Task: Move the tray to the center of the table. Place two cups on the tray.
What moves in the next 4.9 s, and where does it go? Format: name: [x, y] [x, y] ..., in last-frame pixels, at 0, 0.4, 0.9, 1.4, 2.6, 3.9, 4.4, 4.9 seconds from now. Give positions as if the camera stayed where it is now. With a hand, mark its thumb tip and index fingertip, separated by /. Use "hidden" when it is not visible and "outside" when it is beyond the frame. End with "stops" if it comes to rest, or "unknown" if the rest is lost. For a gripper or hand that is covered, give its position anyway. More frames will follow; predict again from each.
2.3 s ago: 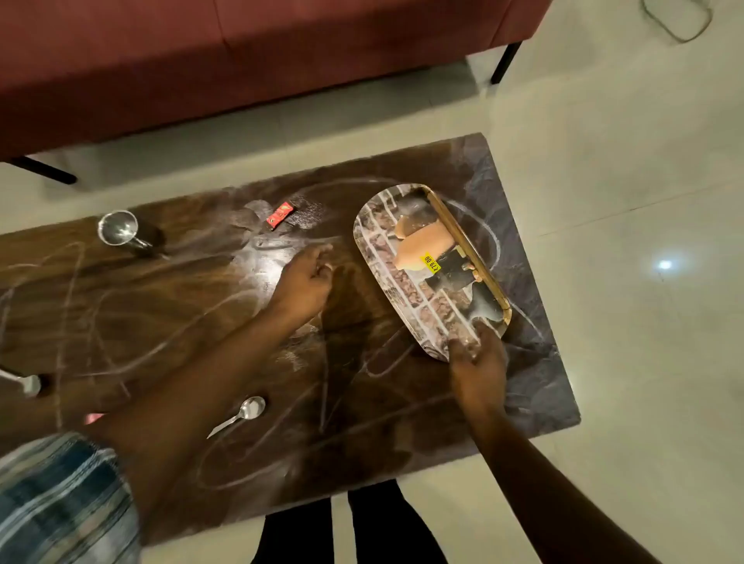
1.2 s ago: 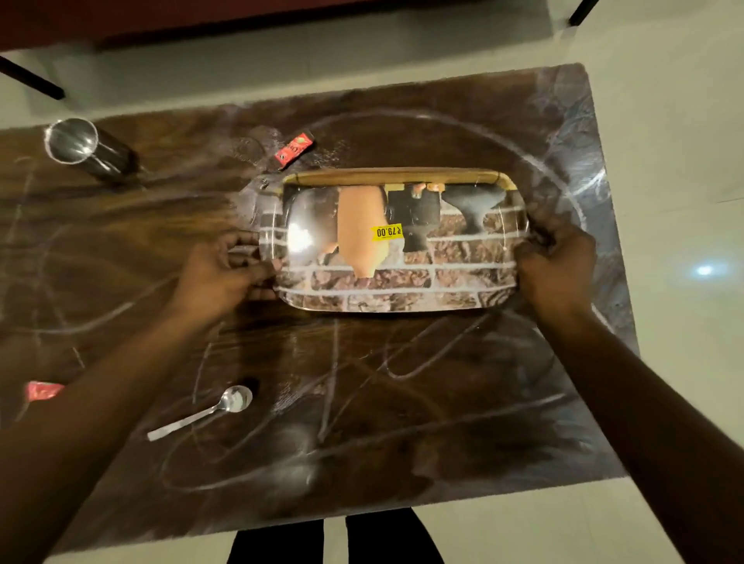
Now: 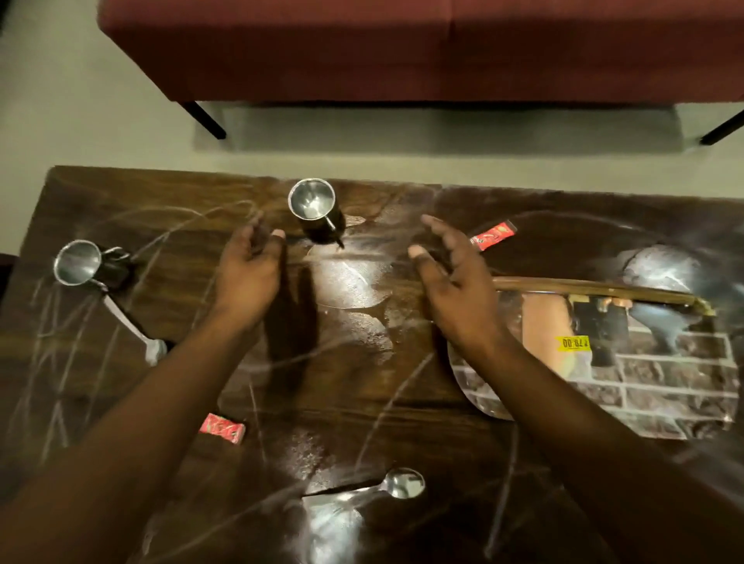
small steel cup: [315, 206] [316, 205] [412, 216] [526, 311] [516, 307] stops
small steel cup: [85, 264] [85, 264] [85, 264] [85, 264] [85, 264] [96, 267] [277, 212] [643, 299]
left hand: [281, 235]/[267, 214] [295, 215]/[306, 207] [386, 215]/[386, 203] [502, 301]/[493, 294] [379, 284]/[373, 268] [80, 274]/[93, 264] [267, 207]/[272, 202] [628, 315]/[604, 291]
right hand: [409, 251]/[414, 218] [330, 202]/[333, 184] [435, 219]/[425, 204] [551, 313]/[538, 300] [504, 278]/[509, 255] [114, 247]/[109, 247] [315, 208]/[302, 204] [672, 295]/[643, 287]

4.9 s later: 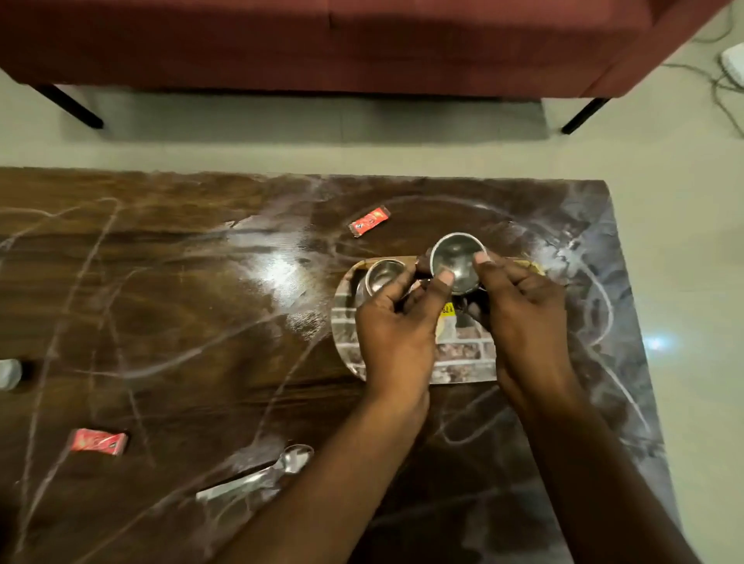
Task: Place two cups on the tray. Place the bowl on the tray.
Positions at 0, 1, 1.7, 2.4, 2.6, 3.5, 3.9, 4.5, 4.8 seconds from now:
small steel cup: [458, 264] [441, 280] stops
white bowl: outside outside outside outside outside [357, 350] [426, 355] [420, 350] [419, 351]
left hand: [448, 278]/[433, 261] [430, 297]/[432, 302] [268, 395]/[267, 380] outside outside [312, 348]/[322, 337] [387, 346]/[387, 336] [383, 340]/[384, 333] [313, 358]/[316, 352]
right hand: [481, 259]/[464, 255] [465, 275]/[455, 273] [341, 301]/[346, 279] outside outside [407, 351]/[401, 330] [463, 357]/[457, 339] [452, 352]/[452, 334] [429, 354]/[439, 324]

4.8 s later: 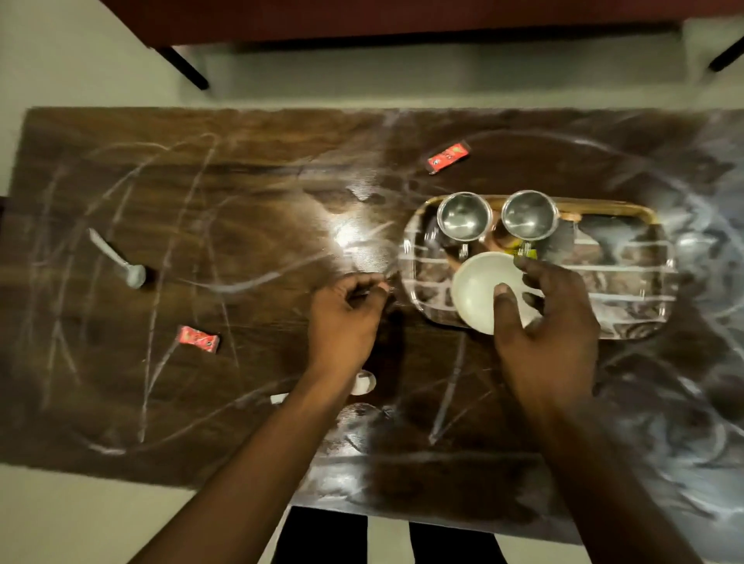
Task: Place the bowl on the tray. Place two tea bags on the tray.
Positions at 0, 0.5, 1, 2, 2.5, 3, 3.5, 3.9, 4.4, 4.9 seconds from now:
red tea bag packet: [198, 338] [198, 338] [206, 339] [645, 270] [583, 235] stops
red tea bag packet: [448, 157] [448, 157] [448, 157] [448, 157] [448, 157] [448, 157] [448, 157] [446, 160] [486, 117] [672, 209]
left hand: [382, 286]/[386, 279] [160, 346]/[159, 316] [185, 333]/[188, 325] [629, 308]/[631, 300] [609, 272]/[594, 260] [610, 264]/[602, 250] [470, 177]/[474, 160] [422, 163]/[427, 163] [474, 129]/[471, 128] [655, 214]/[655, 196]
right hand: [506, 290]/[521, 261] [242, 343]/[241, 317] [214, 350]/[224, 326] [658, 263]/[643, 265] [598, 222]/[599, 229] [597, 215]/[599, 222] [569, 151]/[569, 157] [461, 141]/[468, 130] [496, 126]/[497, 117] [673, 231]/[671, 230]

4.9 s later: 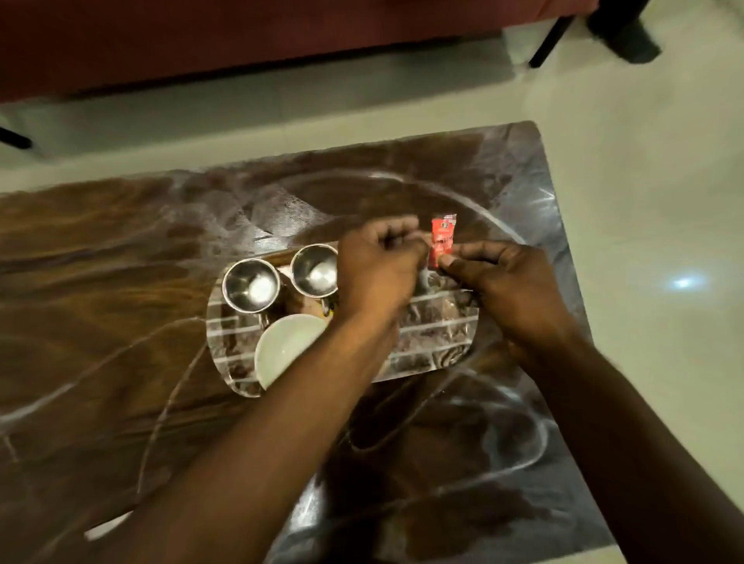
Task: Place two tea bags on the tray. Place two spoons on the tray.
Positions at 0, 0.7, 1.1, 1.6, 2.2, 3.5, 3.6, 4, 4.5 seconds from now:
red tea bag packet: [442, 240] [418, 266] stops
steel spoon: [110, 526] [110, 526] [110, 526] [110, 526] [110, 526] [419, 365] [428, 348] [407, 316] [402, 310]
left hand: [422, 251]/[420, 233] [413, 296]/[422, 297] [416, 291]/[426, 298] [406, 345]/[410, 342] [69, 527]/[60, 518] [411, 374]/[415, 370] [424, 350]/[430, 349] [406, 319]/[414, 320] [401, 317]/[407, 319]
right hand: [442, 264]/[443, 262] [433, 276]/[432, 285] [436, 274]/[436, 282] [428, 286]/[431, 299] [193, 477]/[203, 466] [493, 371]/[494, 359] [494, 346]/[496, 338] [461, 300]/[456, 291] [456, 294]/[451, 286]

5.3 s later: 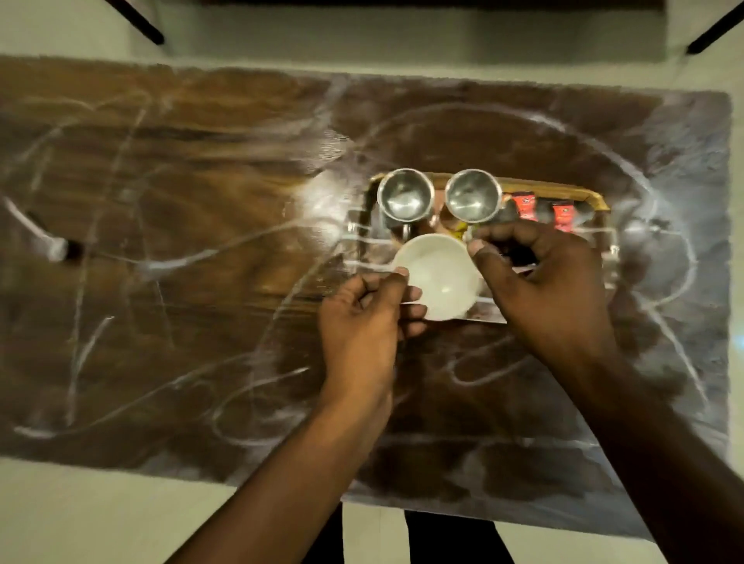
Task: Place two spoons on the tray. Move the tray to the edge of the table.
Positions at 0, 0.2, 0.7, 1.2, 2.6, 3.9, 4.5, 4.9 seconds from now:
steel spoon: [37, 231] [37, 231] [37, 231] [28, 233] [595, 296] [544, 295] [304, 177] [304, 177]
left hand: [401, 272]/[405, 280] [233, 267]/[234, 273] [8, 277]/[16, 271] [14, 252]/[22, 247] [567, 295]/[576, 299] [525, 304]/[526, 309] [338, 240]/[334, 235] [354, 236]/[361, 223]
right hand: [479, 244]/[475, 239] [319, 234]/[315, 227] [75, 251]/[85, 244] [74, 256]/[67, 250] [656, 304]/[662, 298] [599, 291]/[600, 282] [613, 257]/[616, 241] [602, 260]/[603, 242]

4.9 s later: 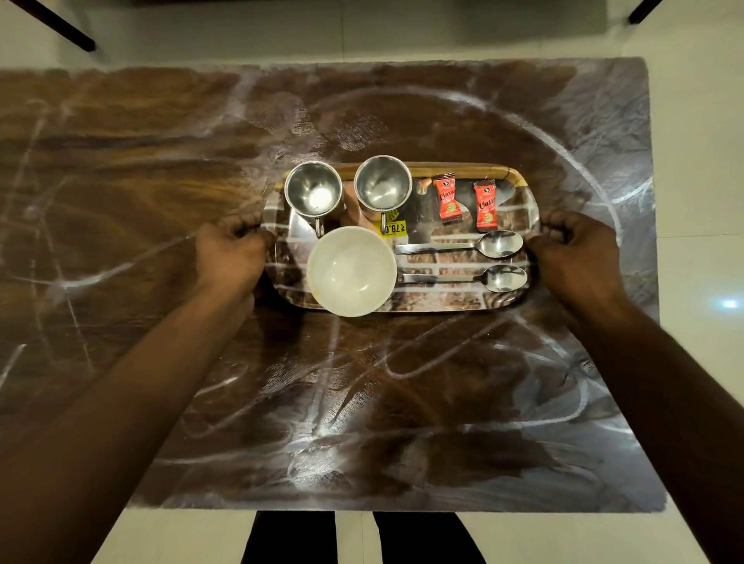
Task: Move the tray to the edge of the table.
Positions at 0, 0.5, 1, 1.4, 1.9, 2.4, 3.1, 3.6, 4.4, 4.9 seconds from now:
brick-patterned serving tray: [401, 237] [317, 233] outside outside outside outside outside outside outside outside
left hand: [273, 235]/[275, 220] [105, 268]/[111, 241] outside unknown
right hand: [526, 237]/[526, 218] [479, 211]/[480, 184] unknown

